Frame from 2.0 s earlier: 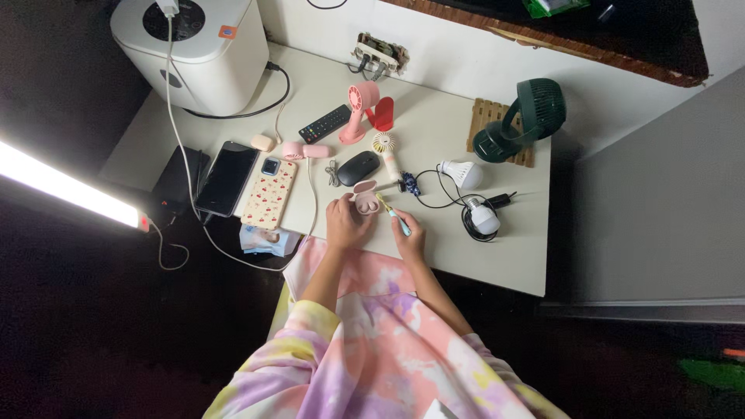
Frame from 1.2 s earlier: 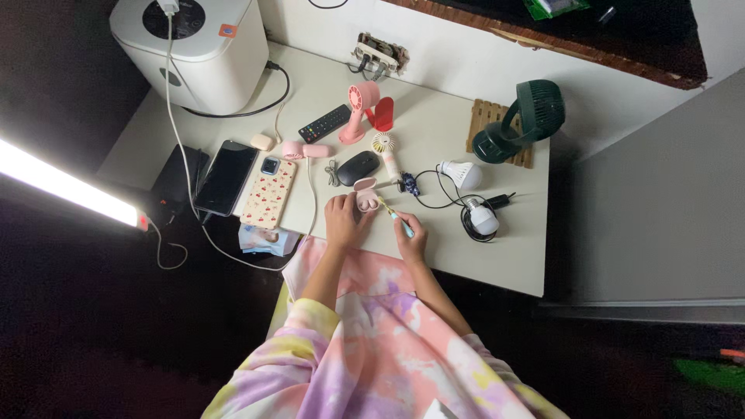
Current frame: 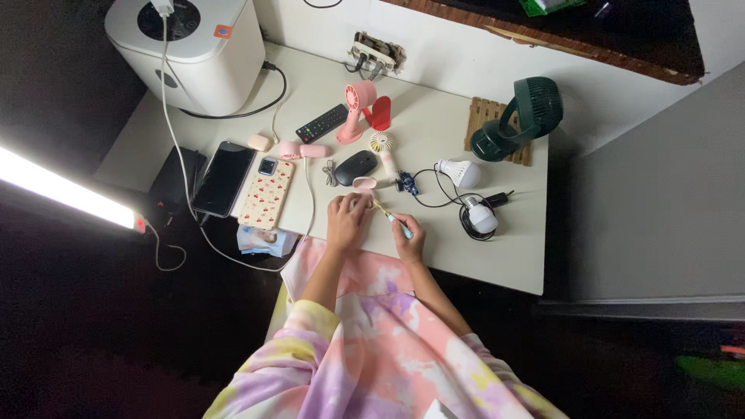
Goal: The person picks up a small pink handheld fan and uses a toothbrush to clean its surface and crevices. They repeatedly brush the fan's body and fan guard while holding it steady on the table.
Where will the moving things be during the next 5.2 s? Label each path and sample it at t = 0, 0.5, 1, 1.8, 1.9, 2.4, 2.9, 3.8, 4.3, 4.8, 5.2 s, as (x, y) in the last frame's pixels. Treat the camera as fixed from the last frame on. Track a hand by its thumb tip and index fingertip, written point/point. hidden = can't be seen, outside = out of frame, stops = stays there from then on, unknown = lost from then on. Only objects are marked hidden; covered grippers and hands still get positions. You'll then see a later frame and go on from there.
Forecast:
light blue and yellow toothbrush: (393, 219) (393, 219) (392, 216) (389, 219) (389, 219) (386, 216) (387, 216) (373, 219) (368, 223) (370, 215) (371, 214)
small pink earbud: hidden hidden hidden (335, 197) (335, 197) (344, 195) (348, 198) (348, 202) (344, 208) (350, 198) (350, 201)
left hand: (368, 213)/(368, 198) (369, 213)/(367, 204) (353, 206)/(349, 196) (367, 211)/(346, 187) (365, 209)/(347, 187) (356, 205)/(351, 196) (356, 208)/(356, 198) (350, 206)/(347, 193) (352, 205)/(345, 193) (348, 206)/(348, 192) (356, 206)/(349, 198)
right hand: (395, 220)/(394, 215) (394, 220)/(393, 216) (393, 219)/(392, 213) (387, 221)/(387, 215) (387, 220)/(389, 213) (385, 220)/(386, 211) (386, 219)/(387, 210) (373, 224)/(372, 214) (369, 227)/(368, 218) (374, 222)/(373, 211) (375, 220)/(374, 211)

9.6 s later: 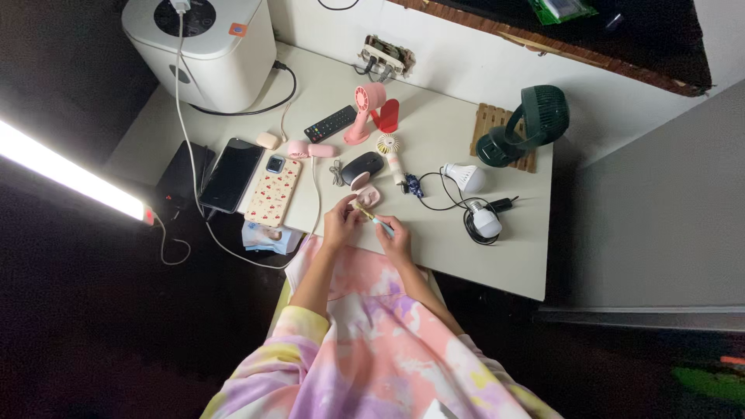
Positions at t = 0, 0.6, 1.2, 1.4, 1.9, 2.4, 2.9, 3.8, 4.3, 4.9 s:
light blue and yellow toothbrush: (376, 220) (378, 217) (382, 215) (384, 215) (388, 216) (384, 216) (386, 215) (393, 216) (392, 214) (398, 212)
right hand: (377, 225)/(377, 218) (379, 222)/(380, 215) (384, 221)/(382, 215) (386, 220)/(384, 213) (386, 218)/(387, 211) (383, 219)/(384, 212) (385, 218)/(386, 212) (390, 217)/(393, 210) stops

